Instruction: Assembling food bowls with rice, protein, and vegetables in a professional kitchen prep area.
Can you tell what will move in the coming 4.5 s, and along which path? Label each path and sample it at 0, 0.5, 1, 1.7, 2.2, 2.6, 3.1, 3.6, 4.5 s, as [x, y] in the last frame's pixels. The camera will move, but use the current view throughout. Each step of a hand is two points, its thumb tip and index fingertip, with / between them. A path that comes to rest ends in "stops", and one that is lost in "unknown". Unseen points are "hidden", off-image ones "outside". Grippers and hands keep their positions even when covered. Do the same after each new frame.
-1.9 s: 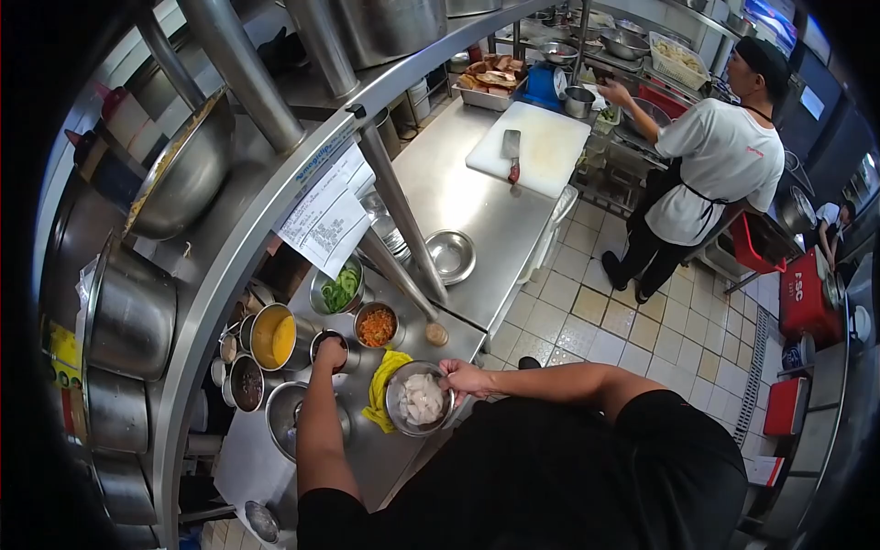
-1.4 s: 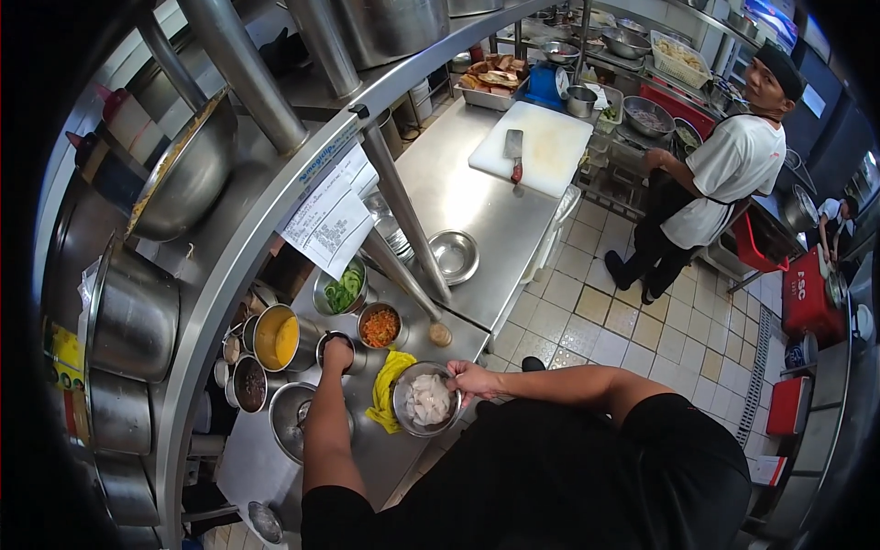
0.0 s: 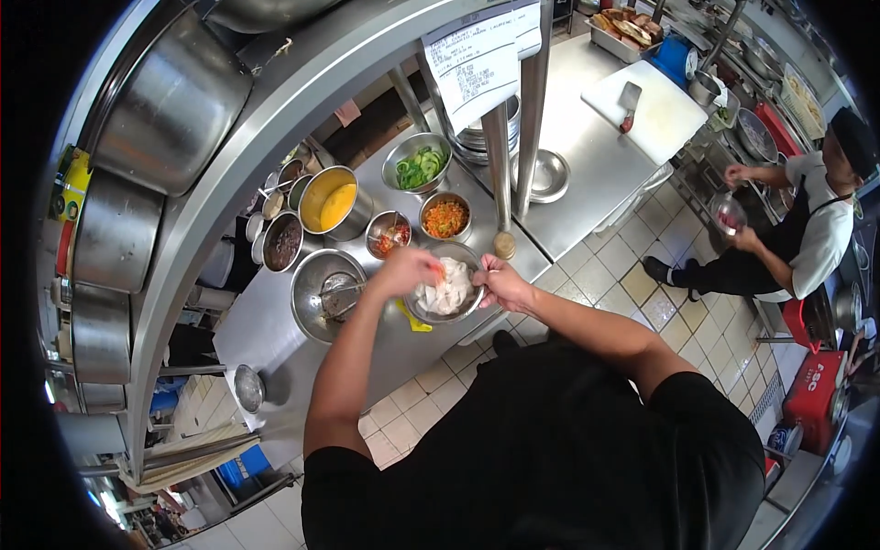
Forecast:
small steel bowl of raw white meat: [445, 285] [498, 283] [627, 277] [687, 247] [673, 231] [674, 215] [701, 195] [708, 165] [705, 209]
pinch of chopped red chili: [436, 272] [492, 288] [624, 283] [685, 245] [672, 229] [673, 213] [701, 195] hidden hidden
left hand: [434, 276]/[437, 270] [499, 266]/[498, 263] [641, 264]/[639, 261] [662, 199]/[662, 199] [642, 185]/[640, 186] [644, 174]/[638, 171] [700, 200]/[704, 187] [712, 174]/[708, 160] [707, 210]/[697, 192]
right hand: [472, 278]/[479, 272] [525, 280]/[531, 275] [643, 282]/[648, 278] [700, 263]/[703, 262] [685, 247]/[687, 245] [685, 230]/[687, 228] [712, 209]/[716, 209] [724, 172]/[723, 168] [716, 198]/[712, 190]

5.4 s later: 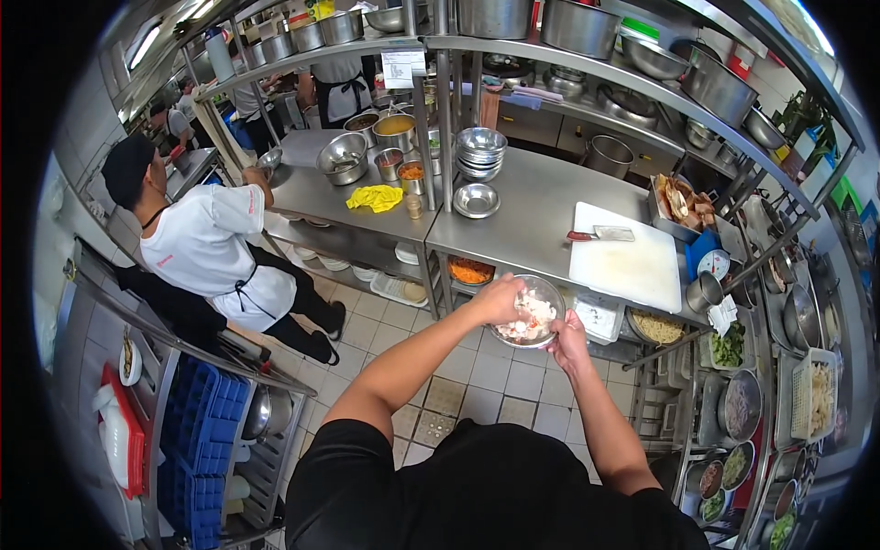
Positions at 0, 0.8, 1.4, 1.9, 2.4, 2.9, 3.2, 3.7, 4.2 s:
small steel bowl of raw white meat: [528, 311] [511, 311] [537, 318] [572, 346] [589, 362] [593, 363] [593, 363] [593, 363] [556, 361]
left hand: [524, 321]/[526, 293] [528, 332]/[534, 304] [538, 303]/[545, 304] [584, 346]/[586, 341] [580, 330]/[574, 329] [581, 346]/[579, 344] [581, 326]/[579, 326] [588, 352]/[588, 352] [560, 379]/[563, 351]
right hand: [550, 325]/[555, 315] [538, 322]/[543, 312] [558, 330]/[564, 324] [584, 358]/[592, 360] [598, 372]/[604, 374] [602, 373]/[606, 373] [602, 373]/[607, 375] [602, 373]/[608, 374] [575, 369]/[580, 365]

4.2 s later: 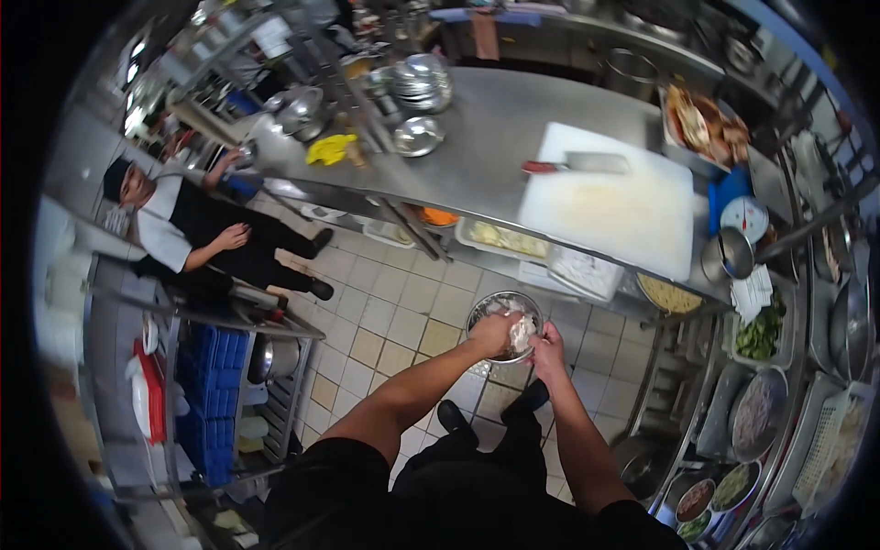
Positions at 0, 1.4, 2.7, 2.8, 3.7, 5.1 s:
small steel bowl of raw white meat: [505, 326] [365, 449] [306, 470] [300, 468] [222, 403] [204, 201]
left hand: [511, 347]/[522, 312] [418, 408]/[421, 381] [356, 444]/[345, 415] [341, 445]/[328, 413] [273, 375]/[270, 361] [247, 205]/[249, 191]
right hand: [529, 338]/[537, 335] [428, 403]/[432, 391] [351, 437]/[356, 427] [342, 436]/[346, 426] [272, 377]/[273, 369] [251, 201]/[255, 194]

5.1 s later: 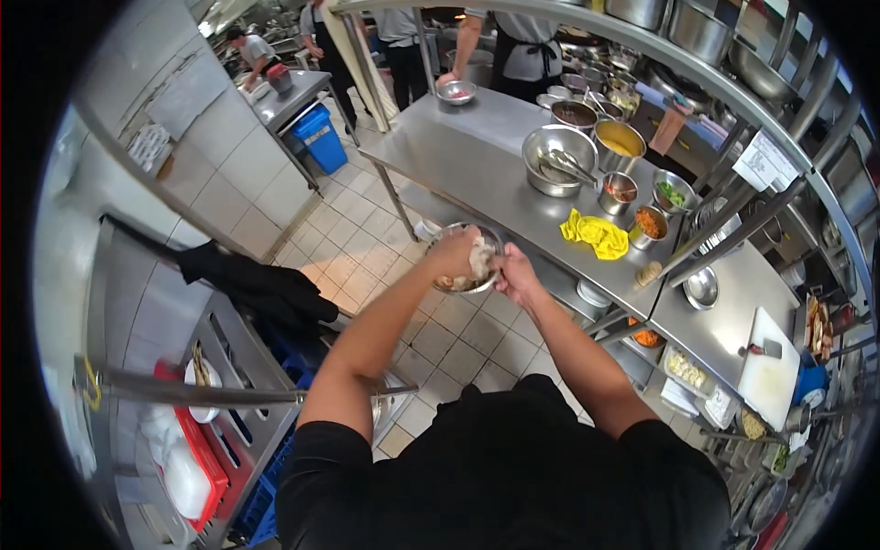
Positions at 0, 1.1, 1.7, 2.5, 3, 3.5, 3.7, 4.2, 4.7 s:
small steel bowl of raw white meat: [466, 258] [464, 143] [460, 131] [458, 134] [465, 129] stops
metal tongs: [568, 168] [568, 168] [568, 168] [568, 168] [568, 168] [545, 154] [566, 183] [580, 218] [567, 202]
left hand: [474, 260]/[479, 239] [467, 161]/[484, 146] [464, 156]/[482, 137] [464, 137]/[468, 130] [466, 145]/[466, 137] [472, 148]/[475, 140] [467, 153]/[474, 136] [470, 143]/[480, 136] [469, 113]/[474, 114]
right hand: [491, 261]/[500, 255] [486, 158]/[494, 154] [479, 150]/[485, 147] [546, 194]/[546, 210] [548, 172]/[557, 181] [570, 177]/[568, 181] [589, 214]/[588, 211] [585, 254]/[590, 250] [565, 223]/[579, 225]

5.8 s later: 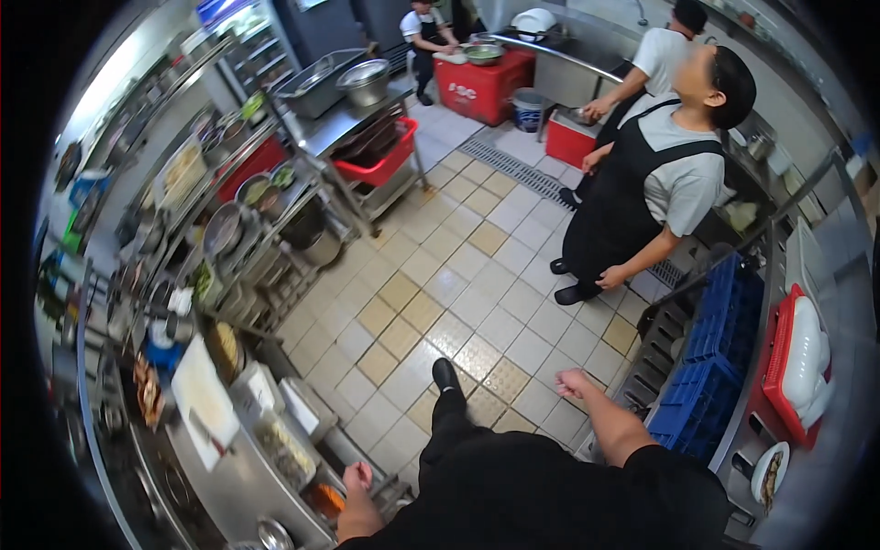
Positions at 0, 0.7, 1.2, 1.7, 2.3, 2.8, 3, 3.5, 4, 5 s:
left hand: [355, 461]/[356, 463] [393, 235]/[395, 237] [455, 184]/[459, 185] [534, 196]/[534, 198] [615, 135]/[614, 134] [690, 100]/[691, 101] [691, 91]/[692, 91] [693, 75]/[691, 71] [690, 74]/[691, 76] [703, 118]/[705, 120]
right hand: [557, 375]/[556, 379] [564, 321]/[562, 324] [568, 338]/[564, 344] [513, 346]/[510, 349] [602, 281]/[598, 284] [605, 235]/[601, 238] [623, 233]/[620, 236] [657, 195]/[654, 197] [712, 132]/[711, 142] [698, 123]/[699, 127]

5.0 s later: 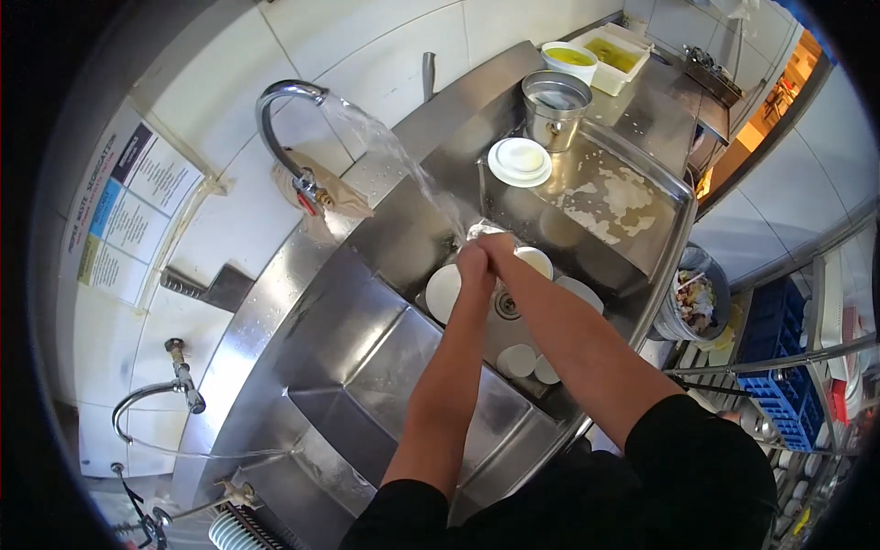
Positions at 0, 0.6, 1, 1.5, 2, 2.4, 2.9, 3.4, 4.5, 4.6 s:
left hand: [472, 243]/[476, 238] [466, 241]/[469, 239] [451, 261]/[443, 258] [364, 220]/[350, 213] [597, 332]/[595, 334] [647, 399]/[644, 392] outside outside unknown
right hand: [459, 246]/[465, 246] [490, 254]/[484, 256] [546, 314]/[545, 320] [654, 367]/[637, 378] [619, 489]/[611, 496] outside outside outside unknown

